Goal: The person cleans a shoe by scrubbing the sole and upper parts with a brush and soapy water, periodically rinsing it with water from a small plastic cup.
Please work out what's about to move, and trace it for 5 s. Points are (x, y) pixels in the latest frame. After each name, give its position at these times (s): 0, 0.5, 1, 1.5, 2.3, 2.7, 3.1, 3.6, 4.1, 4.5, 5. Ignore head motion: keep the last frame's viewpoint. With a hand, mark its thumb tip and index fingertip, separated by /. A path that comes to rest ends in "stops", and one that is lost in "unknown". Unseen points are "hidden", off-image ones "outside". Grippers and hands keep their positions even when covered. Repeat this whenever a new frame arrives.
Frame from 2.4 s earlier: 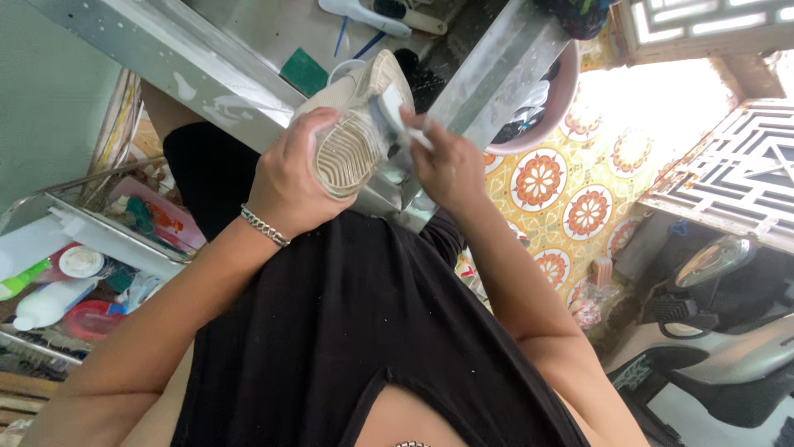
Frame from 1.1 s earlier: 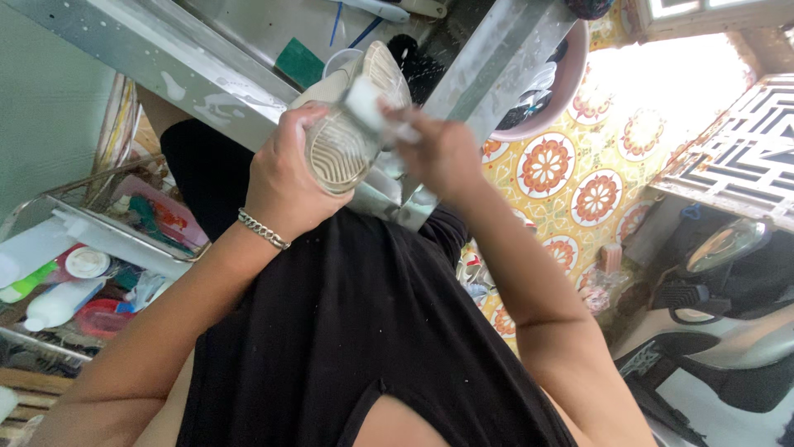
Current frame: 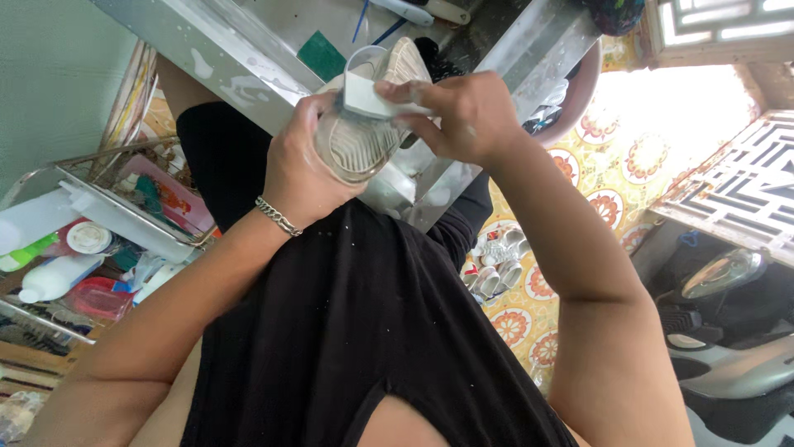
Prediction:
cream sneaker: (370, 122) (376, 104) (377, 106) (381, 101) (384, 102) (389, 100) (396, 102) (396, 102) (397, 97) (395, 101) (395, 106)
white scrub brush with purple bristles: (378, 99) (345, 145) (361, 165) (422, 144) (421, 150) (379, 194) (422, 152) (412, 158) (408, 164) (450, 122) (442, 121)
left hand: (379, 170)/(335, 99) (377, 173)/(342, 101) (368, 180)/(357, 107) (374, 174)/(366, 115) (385, 168)/(369, 116) (383, 171)/(368, 116) (378, 177)/(367, 124) (366, 183)/(367, 128) stops
right hand: (387, 127)/(375, 102) (374, 148)/(352, 130) (391, 178)/(381, 152) (425, 172)/(426, 143) (419, 176)/(424, 146) (408, 208)/(404, 177) (429, 175)/(432, 145) (434, 175)/(436, 140) (435, 186)/(435, 148) (444, 167)/(450, 134) (437, 160)/(439, 127)

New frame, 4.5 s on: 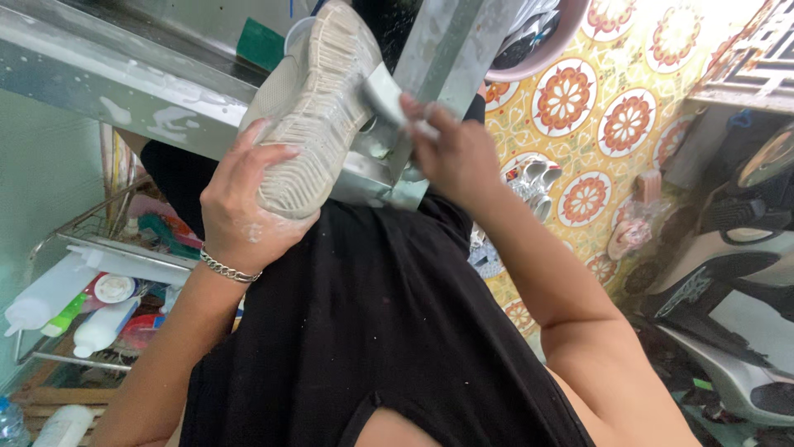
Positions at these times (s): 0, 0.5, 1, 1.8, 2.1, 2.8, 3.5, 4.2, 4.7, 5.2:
cream sneaker: (315, 107) (316, 112) (308, 121) (304, 127) (305, 127) (300, 127) (303, 114) (300, 102) (294, 114) (297, 106)
white scrub brush with purple bristles: (393, 103) (383, 106) (357, 102) (344, 96) (344, 90) (352, 75) (307, 153) (308, 136) (354, 170) (413, 147)
left hand: (316, 197)/(289, 151) (316, 202)/(289, 154) (318, 201)/(279, 155) (317, 204)/(292, 174) (317, 207)/(301, 175) (319, 209)/(305, 183) (324, 197)/(250, 129) (324, 185)/(264, 124) (321, 186)/(271, 134) (318, 179)/(265, 130)
right hand: (400, 155)/(397, 116) (390, 150)/(381, 114) (373, 137)/(364, 101) (362, 124)/(351, 94) (367, 111)/(347, 83) (365, 110)/(348, 80) (348, 171)/(328, 147) (355, 169)/(339, 140) (370, 189)/(353, 154) (427, 177)/(430, 147)

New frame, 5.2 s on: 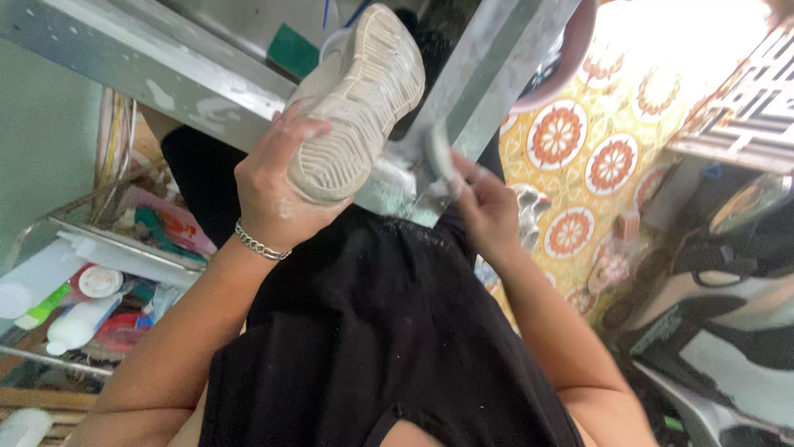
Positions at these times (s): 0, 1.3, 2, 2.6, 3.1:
cream sneaker: (355, 104) outside outside outside outside
white scrub brush with purple bristles: (442, 159) outside outside outside outside
right hand: (453, 188)/(457, 161) outside outside outside outside

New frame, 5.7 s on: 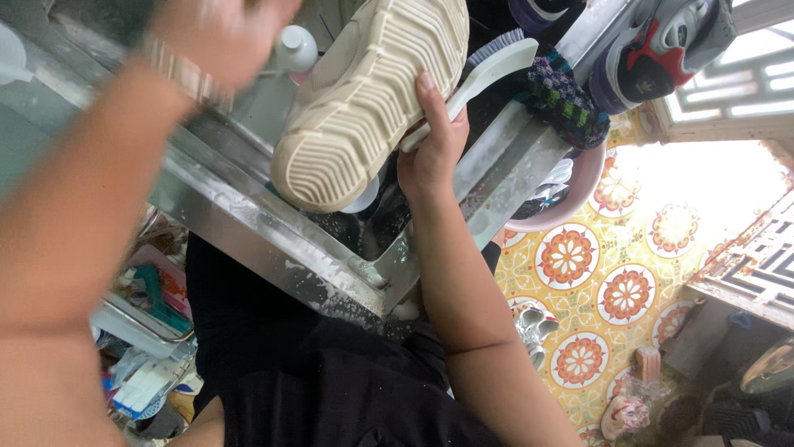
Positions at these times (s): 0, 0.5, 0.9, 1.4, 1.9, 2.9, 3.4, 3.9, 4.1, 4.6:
cream sneaker: (372, 97) (317, 139) (310, 172) (298, 232) (346, 220) (330, 185) (334, 199) (289, 257) (296, 254) (301, 185)
white scrub brush with purple bristles: (481, 78) (415, 140) (353, 145) (387, 151) (454, 163) (408, 146) (404, 156) (360, 187) (321, 225) (327, 204)
right hand: (428, 80)/(426, 64) (386, 139)/(368, 146) (370, 169)/(380, 152) (366, 179)/(369, 172) (435, 215)/(467, 143) (393, 182)/(397, 127) (380, 206)/(379, 155) (372, 209)/(364, 169) (377, 209)/(375, 173) (358, 192)/(370, 142)

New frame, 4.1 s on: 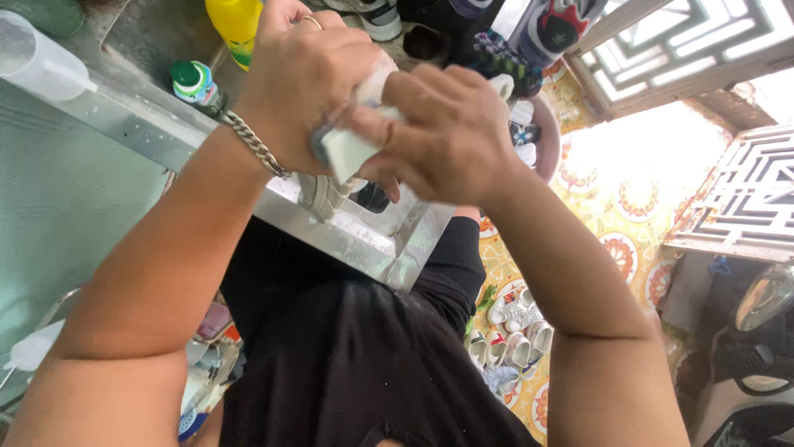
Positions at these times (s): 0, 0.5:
cream sneaker: (335, 180) (338, 104)
white scrub brush with purple bristles: (354, 147) (358, 124)
left hand: (393, 172)/(362, 82) (383, 172)/(357, 67)
right hand: (396, 131)/(393, 87) (380, 115)/(387, 59)

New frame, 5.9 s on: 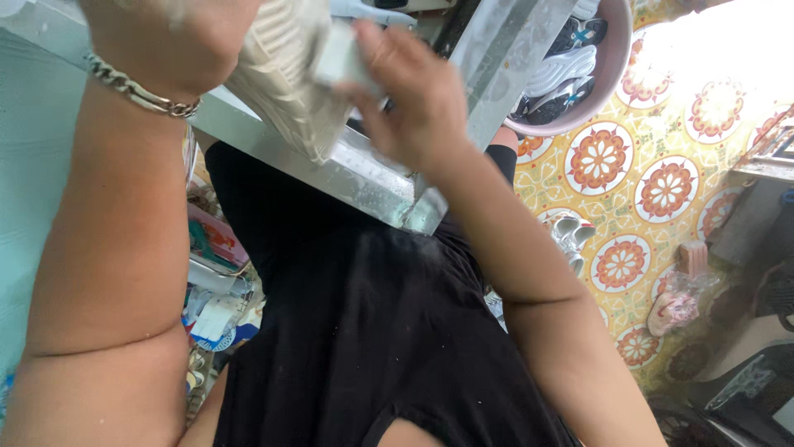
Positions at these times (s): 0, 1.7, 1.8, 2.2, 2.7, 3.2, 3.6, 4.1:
cream sneaker: hidden hidden hidden (239, 144) (233, 178) (221, 119) (229, 119) (308, 110)
white scrub brush with purple bristles: (341, 58) (325, 131) (383, 69) (385, 97) (414, 97) (380, 95) (360, 93) (341, 160)
right hand: (351, 88)/(362, 30) (345, 136)/(356, 85) (377, 102)/(394, 62) (373, 123)/(392, 80) (407, 118)/(415, 85) (374, 102)/(376, 98) (379, 105)/(380, 88) (369, 179)/(360, 145)

